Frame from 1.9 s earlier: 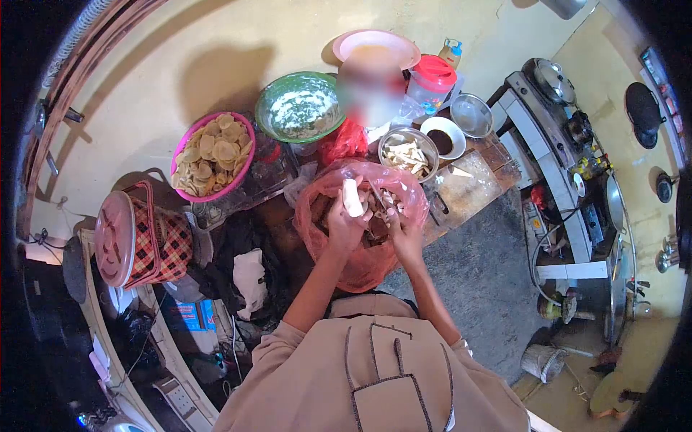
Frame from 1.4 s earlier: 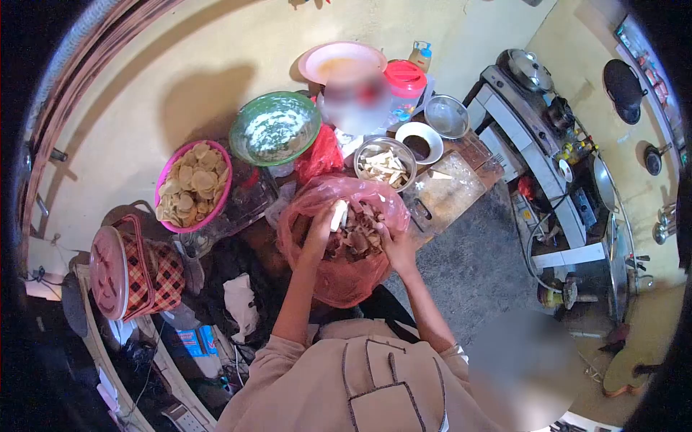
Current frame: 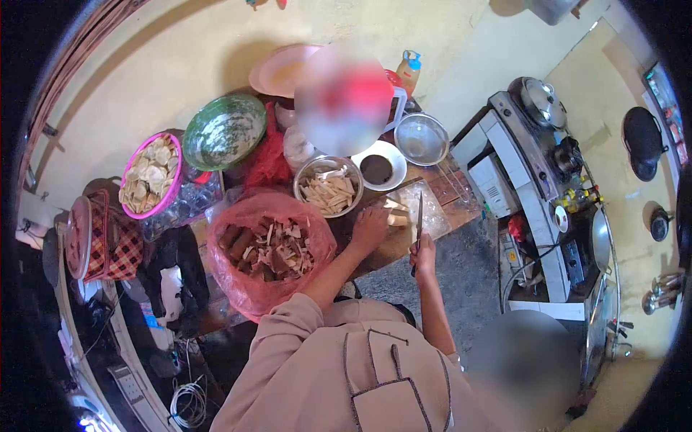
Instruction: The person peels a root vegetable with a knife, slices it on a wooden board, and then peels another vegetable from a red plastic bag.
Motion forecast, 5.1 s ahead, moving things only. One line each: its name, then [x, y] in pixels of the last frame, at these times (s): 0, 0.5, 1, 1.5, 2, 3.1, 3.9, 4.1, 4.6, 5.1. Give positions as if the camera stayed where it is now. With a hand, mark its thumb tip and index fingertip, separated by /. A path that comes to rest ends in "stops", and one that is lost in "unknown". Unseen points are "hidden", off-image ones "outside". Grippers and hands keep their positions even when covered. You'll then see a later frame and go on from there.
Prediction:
kitchen knife: [419, 224] [400, 211] [400, 218] [335, 241] [321, 238] [389, 244] [389, 244] [390, 250] stops
cassava root, thick section: hidden [233, 245] [234, 242] [216, 246] [206, 239] [375, 242] [376, 241] hidden hidden hidden
tapered brown cassava end: hidden hidden hidden hidden [249, 223] [403, 238] stops
left hand: [386, 224]/[389, 211] [271, 256]/[274, 248] [237, 251]/[229, 238] [218, 254]/[213, 241] [201, 247]/[206, 237] [365, 248]/[368, 237] [367, 251]/[369, 234] [379, 260]/[391, 237] [380, 258]/[389, 232] [379, 250]/[386, 228]
right hand: [425, 231]/[417, 227] [389, 223]/[411, 209] [390, 230]/[413, 220] [326, 250]/[349, 228] [317, 263]/[335, 243] [391, 272]/[399, 269] [389, 266]/[397, 265] [389, 266]/[396, 265] [390, 260]/[397, 260] [389, 265]/[395, 261]

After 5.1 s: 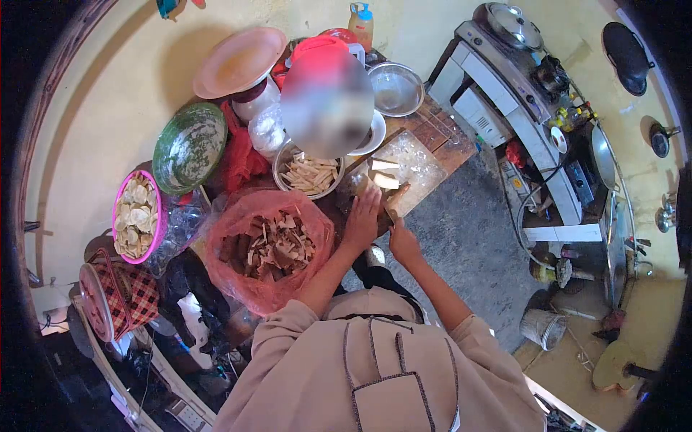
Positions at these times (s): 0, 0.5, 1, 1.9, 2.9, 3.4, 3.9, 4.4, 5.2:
kitchen knife: [388, 213] [382, 190] [298, 217] [238, 244] [235, 259] [235, 267] [240, 264] [236, 248] [230, 254]
cassava root, thick section: hidden [363, 204] [288, 220] [234, 244] [213, 249] [212, 249] [218, 247] [225, 244] [213, 252]
left hand: [378, 216]/[378, 192] [369, 206]/[359, 199] [277, 218]/[286, 201] [227, 245]/[235, 229] [230, 246]/[220, 240] [221, 242]/[214, 239] [226, 238]/[223, 239] [233, 235]/[226, 234] [224, 249]/[214, 238]
right hand: [392, 229]/[398, 223] [390, 210]/[397, 211] [309, 251]/[318, 239] [250, 278]/[258, 264] [243, 284]/[252, 272] [241, 290]/[252, 282] [246, 285]/[256, 280] [253, 280]/[262, 273] [246, 282]/[245, 252]

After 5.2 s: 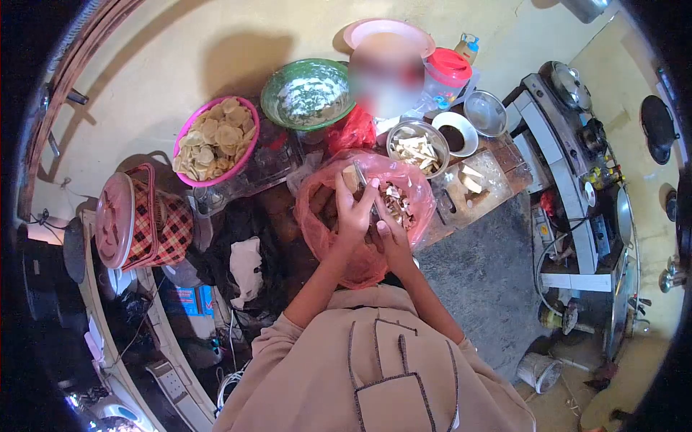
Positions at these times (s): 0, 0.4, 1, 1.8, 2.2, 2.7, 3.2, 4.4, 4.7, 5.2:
kitchen knife: [367, 191] [362, 184] [361, 192] [370, 198] [373, 195] [373, 196] [374, 191] [413, 169] [406, 168] [414, 168]
cassava root, thick section: [354, 181] [352, 183] [347, 183] [349, 183] [354, 183] [356, 184] [360, 186] [374, 195] stops
left hand: [371, 181]/[361, 168] [362, 179]/[356, 174] [343, 180]/[353, 178] [367, 180]/[355, 174] [370, 183]/[361, 169] [372, 183]/[362, 173] [354, 177]/[362, 174] [354, 182]/[376, 181] [371, 187]/[373, 184] [363, 185]/[372, 180]
right hand: [378, 222]/[380, 195] [379, 222]/[380, 199] [375, 222]/[377, 198] [376, 220]/[368, 207] [383, 218]/[379, 195] [378, 220]/[381, 201] [383, 221]/[371, 213] [387, 187]/[386, 193] stops

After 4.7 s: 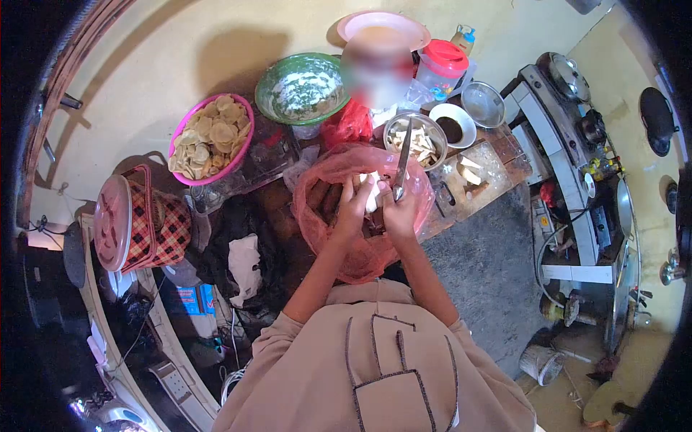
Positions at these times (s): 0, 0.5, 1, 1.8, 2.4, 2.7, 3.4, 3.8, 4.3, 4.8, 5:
kitchen knife: [403, 160] [411, 161] [411, 160] [393, 154] [406, 152] [430, 147] [421, 146] [417, 149] [410, 152] [405, 149] [404, 149]
cassava root, thick section: [371, 191] [371, 191] [370, 193] [370, 197] [375, 196] [391, 182] [399, 186] [396, 191] [390, 194] [385, 190] [382, 191]
left hand: [368, 180]/[370, 177] [359, 178]/[368, 174] [368, 183]/[369, 178] [361, 185]/[376, 181] [363, 191]/[375, 189] [345, 190]/[356, 191] [360, 190]/[364, 191] [361, 194]/[366, 196] [358, 192]/[365, 197] [363, 195]/[367, 197] [367, 194]/[372, 194]
right hand: [381, 184]/[382, 187] [386, 182]/[384, 187] [388, 183]/[388, 186] [381, 185]/[384, 184] [388, 183]/[389, 183] [410, 173]/[409, 168] [408, 173]/[409, 169] [404, 180]/[406, 176] [400, 181]/[402, 181] [394, 176]/[397, 177] [392, 177]/[395, 181]

